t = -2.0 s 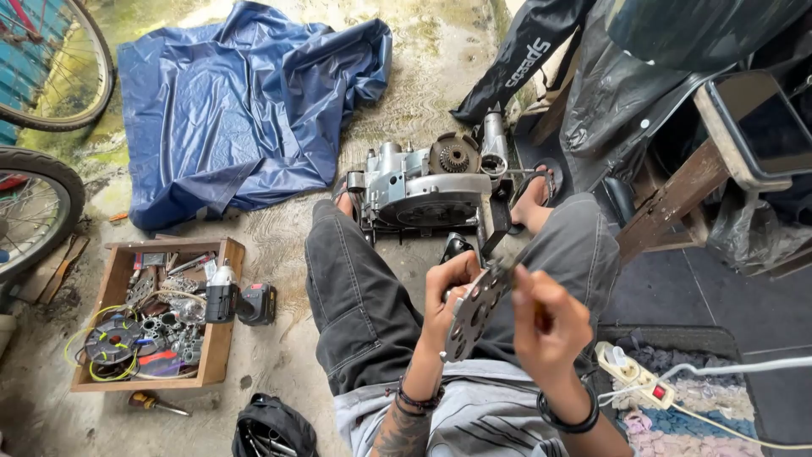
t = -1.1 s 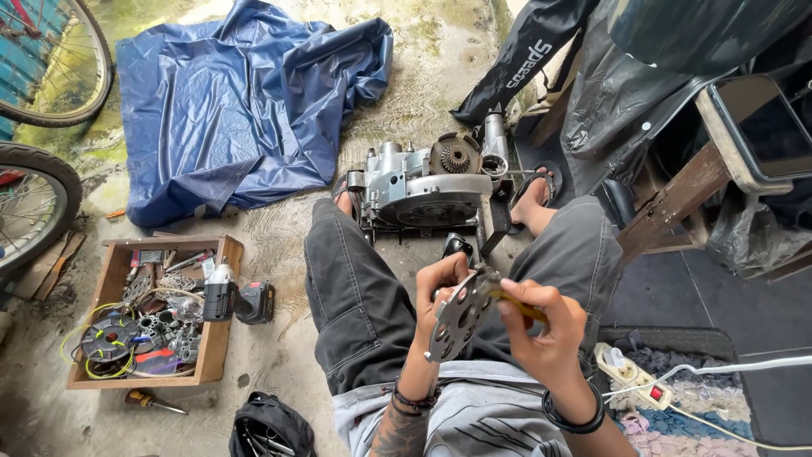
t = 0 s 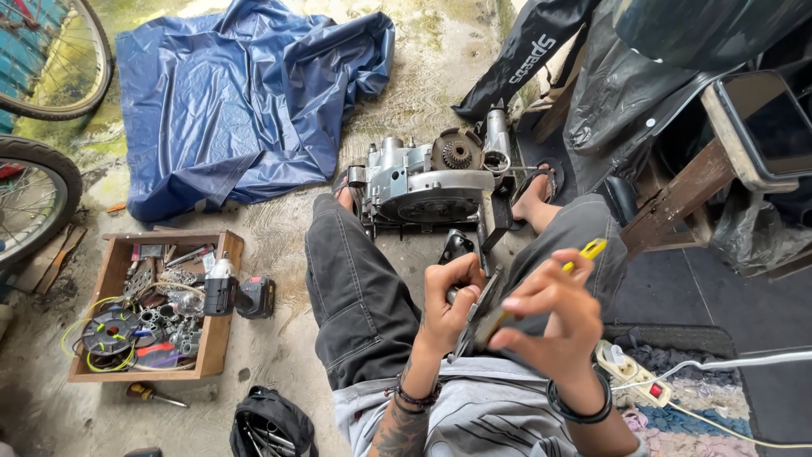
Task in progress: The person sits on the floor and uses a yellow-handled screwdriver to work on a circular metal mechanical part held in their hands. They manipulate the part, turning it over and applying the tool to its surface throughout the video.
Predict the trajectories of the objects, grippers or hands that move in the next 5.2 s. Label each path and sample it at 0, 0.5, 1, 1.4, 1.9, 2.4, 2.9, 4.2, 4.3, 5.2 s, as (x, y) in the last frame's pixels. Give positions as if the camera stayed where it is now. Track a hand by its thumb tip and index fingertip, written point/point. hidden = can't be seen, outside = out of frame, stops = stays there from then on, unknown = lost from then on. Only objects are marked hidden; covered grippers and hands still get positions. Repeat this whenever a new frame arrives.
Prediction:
yellow-handled brush tool: (539, 292) (528, 300) (541, 300) (535, 302) (515, 318) (531, 301) (521, 309) (525, 302) (515, 313) (524, 307)
left hand: (475, 289)/(465, 298) (475, 283)/(463, 292) (483, 291)/(472, 298) (486, 285)/(475, 296) (471, 281)/(456, 291) (473, 274)/(461, 289) (465, 271)/(454, 287) stops
right hand: (491, 346)/(510, 315) (483, 350)/(504, 325) (497, 344)/(517, 321) (496, 347)/(513, 320) (472, 369)/(491, 339) (492, 334)/(510, 314) (474, 357)/(496, 331) (477, 342)/(498, 319) (467, 362)/(485, 337) (478, 351)/(498, 326)

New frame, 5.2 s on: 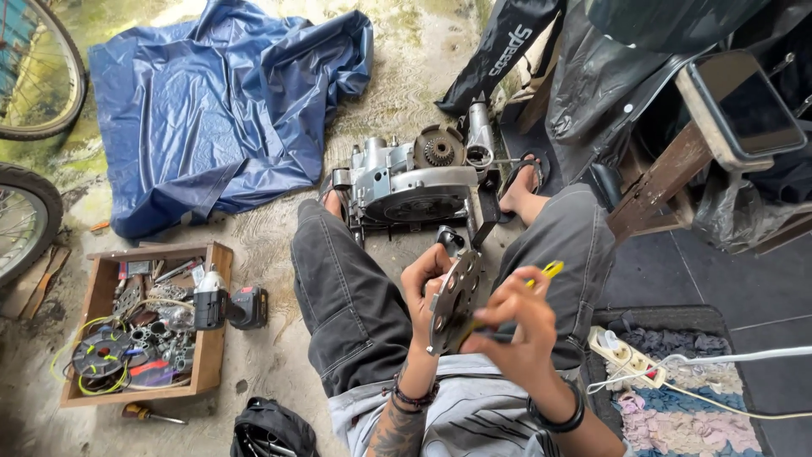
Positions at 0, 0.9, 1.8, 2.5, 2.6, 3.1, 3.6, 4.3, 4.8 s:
round perforated metal plate: (454, 302) (452, 303) (461, 304) (497, 294) (501, 300) (498, 305) (495, 312) (478, 299) (474, 299)
yellow-handled brush tool: (507, 303) (506, 303) (512, 316) (553, 311) (555, 314) (549, 321) (558, 314) (539, 306) (536, 294)
left hand: (444, 267)/(434, 288) (444, 271)/(434, 288) (450, 265)/(438, 288) (491, 272)/(478, 277) (491, 268)/(484, 282) (491, 268)/(484, 282) (486, 277)/(484, 288) (468, 267)/(466, 278) (464, 265)/(466, 277)
right hand: (464, 351)/(484, 324) (464, 347)/(482, 322) (469, 359)/(491, 340) (502, 336)/(526, 328) (504, 339)/(530, 331) (491, 342)/(524, 342) (506, 331)/(534, 328) (491, 342)/(521, 331) (494, 315)/(513, 309)

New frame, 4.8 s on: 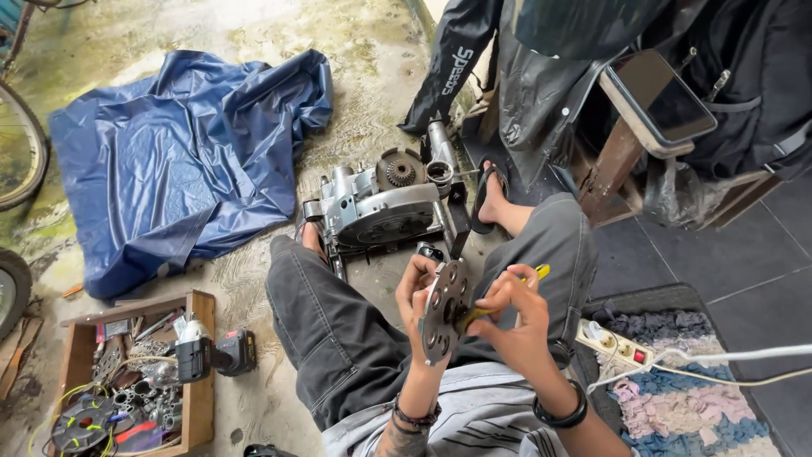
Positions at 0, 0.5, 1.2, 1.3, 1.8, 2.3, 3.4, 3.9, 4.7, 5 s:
round perforated metal plate: (444, 311) (435, 308) (438, 316) (444, 321) (433, 318) (429, 313) (426, 317) (440, 323) stops
yellow-handled brush tool: (502, 297) (486, 313) (485, 317) (489, 310) (484, 322) (483, 315) (482, 314) (492, 301) (485, 311) (492, 297)
left hand: (429, 279)/(434, 291) (417, 283)/(429, 286) (416, 290)/(425, 291) (424, 295)/(430, 301) (409, 292)/(418, 303) (412, 289)/(417, 299) (404, 293)/(415, 302) (428, 300)/(428, 309) (413, 293)/(422, 303) (427, 291)/(429, 302)
right hand: (466, 323)/(484, 315) (454, 355)/(473, 335) (462, 358)/(474, 336) (466, 347)/(479, 327) (457, 365)/(472, 344) (456, 363)/(472, 339) (459, 352)/(469, 330) (459, 345)/(476, 319) (459, 350)/(471, 329) (460, 340)/(475, 314)

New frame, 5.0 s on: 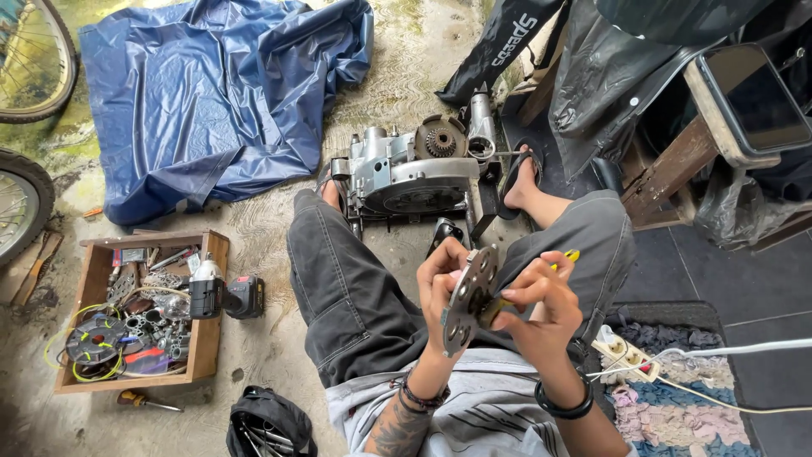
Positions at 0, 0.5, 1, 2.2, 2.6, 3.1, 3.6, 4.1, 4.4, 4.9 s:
round perforated metal plate: (469, 300) (459, 295) (454, 291) (465, 295) (465, 298) (452, 291) (455, 293) (467, 299) (462, 294) (469, 302)
yellow-handled brush tool: (528, 287) (514, 305) (513, 301) (524, 296) (528, 291) (510, 305) (512, 304) (523, 291) (520, 289) (514, 307)
left hand: (462, 270)/(461, 282) (448, 269)/(448, 279) (440, 254)/(446, 271) (455, 265)/(455, 278) (453, 267)/(457, 277) (439, 258)/(444, 274) (447, 266)/(447, 276) (454, 267)/(457, 280) stops
right hand: (488, 325)/(505, 301) (479, 349)/(497, 326) (472, 345)/(491, 325) (486, 336)/(501, 315) (489, 321)/(507, 308) (470, 349)/(490, 327) (478, 341)/(493, 324) (488, 322)/(504, 307) (484, 320)/(499, 299) (472, 361)/(490, 336)

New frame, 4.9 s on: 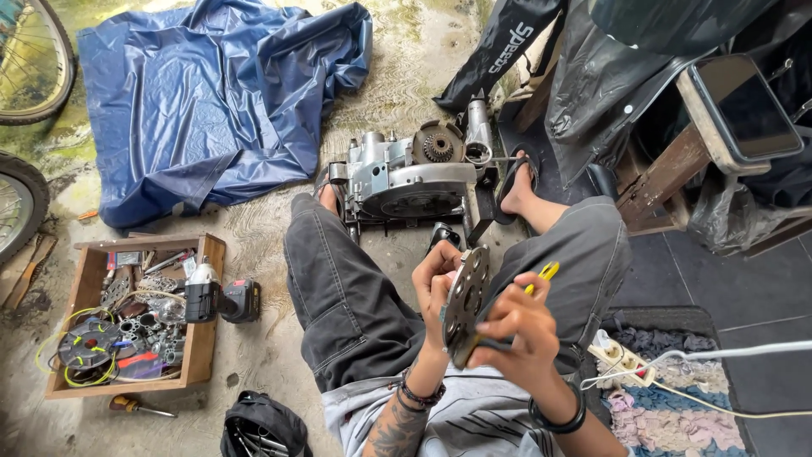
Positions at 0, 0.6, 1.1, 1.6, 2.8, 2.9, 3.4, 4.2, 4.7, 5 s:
yellow-handled brush tool: (510, 311) (519, 300) (513, 297) (514, 299) (508, 314) (519, 292) (504, 311) (506, 303) (510, 291) (507, 301)
left hand: (449, 270)/(456, 282) (462, 277)/(463, 287) (461, 281)/(465, 286) (455, 281)/(475, 270) (452, 278)/(478, 274) (456, 283)/(481, 275) (447, 275)/(472, 268) stops
right hand: (468, 364)/(486, 340) (480, 353)/(495, 324) (478, 343)/(491, 315) (486, 338)/(498, 316) (487, 354)/(496, 328) (499, 330)/(508, 309) (473, 354)/(488, 333) (483, 346)/(492, 323) (491, 328)/(494, 304) (493, 343)/(492, 316)

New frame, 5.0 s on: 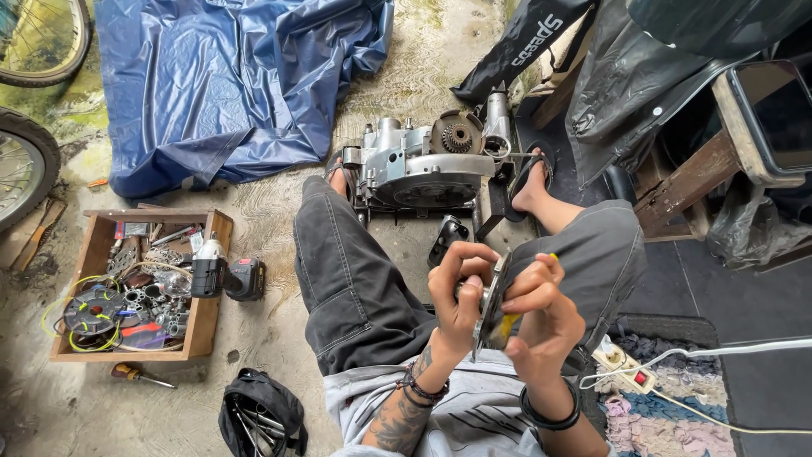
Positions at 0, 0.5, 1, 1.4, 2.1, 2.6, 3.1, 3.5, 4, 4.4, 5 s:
round perforated metal plate: (490, 305) (488, 307) (485, 314) (484, 315) (475, 318) (470, 323) (473, 321) (467, 315) (463, 299) (473, 304) (469, 308)
yellow-handled brush tool: (525, 300) (521, 307) (548, 277) (539, 295) (544, 296) (557, 288) (572, 274) (553, 284) (534, 290) (523, 308) (513, 313)
left hand: (473, 278)/(492, 265) (469, 270)/(505, 253) (479, 278)/(517, 261) (473, 280)/(510, 262) (464, 283)/(501, 269) (465, 287)/(501, 276) (473, 288)/(506, 273) (470, 282)/(502, 268) (454, 268)/(482, 255) (459, 278)/(490, 261) (459, 277)/(492, 259)
right hand: (510, 341)/(507, 315) (480, 361)/(505, 334) (508, 323)/(527, 290) (489, 351)/(513, 315) (489, 340)/(516, 318) (505, 334)/(529, 303) (516, 315)/(542, 288) (492, 326)/(521, 301) (528, 289)/(527, 291) (507, 297)/(510, 303) (508, 290)/(511, 297)

